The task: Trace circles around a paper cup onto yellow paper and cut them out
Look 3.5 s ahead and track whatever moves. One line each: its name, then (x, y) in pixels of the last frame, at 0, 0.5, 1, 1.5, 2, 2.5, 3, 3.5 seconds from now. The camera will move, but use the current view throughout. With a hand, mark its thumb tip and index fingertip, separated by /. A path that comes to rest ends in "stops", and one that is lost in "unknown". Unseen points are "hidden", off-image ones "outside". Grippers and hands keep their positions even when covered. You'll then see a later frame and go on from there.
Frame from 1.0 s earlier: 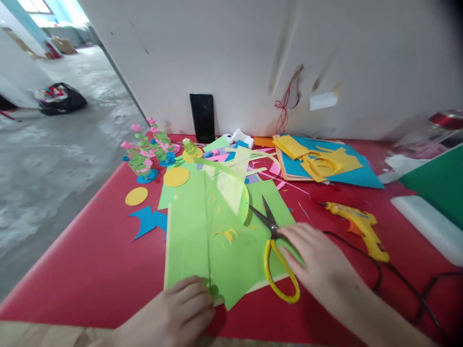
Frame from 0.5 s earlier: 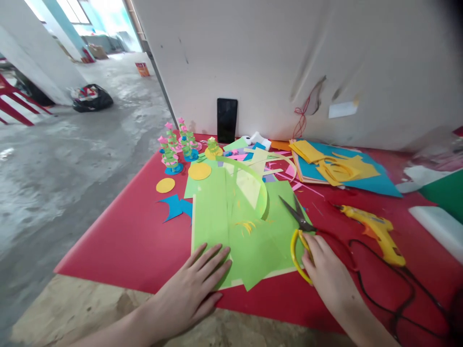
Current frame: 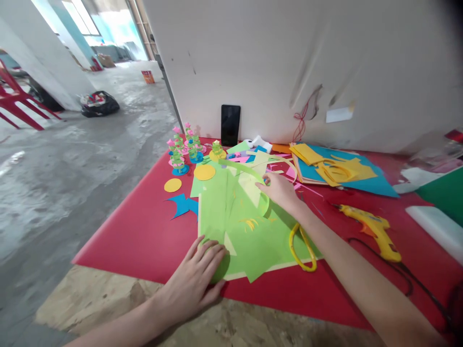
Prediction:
notched green paper strip: (259, 181) (265, 199) (274, 223) (276, 227) stops
wide green paper strip: (212, 222) (211, 214) (209, 232) (210, 234) (225, 237) (221, 256) stops
thin green paper strip: hidden hidden hidden hidden hidden (264, 198) (278, 165) (283, 162)
left hand: (225, 278)/(230, 254) (229, 234)/(233, 221) (231, 207)/(223, 204) (231, 205)/(224, 204) (249, 209)/(245, 211) (266, 222)/(260, 222) (234, 183)/(232, 183) (257, 220)/(266, 226)

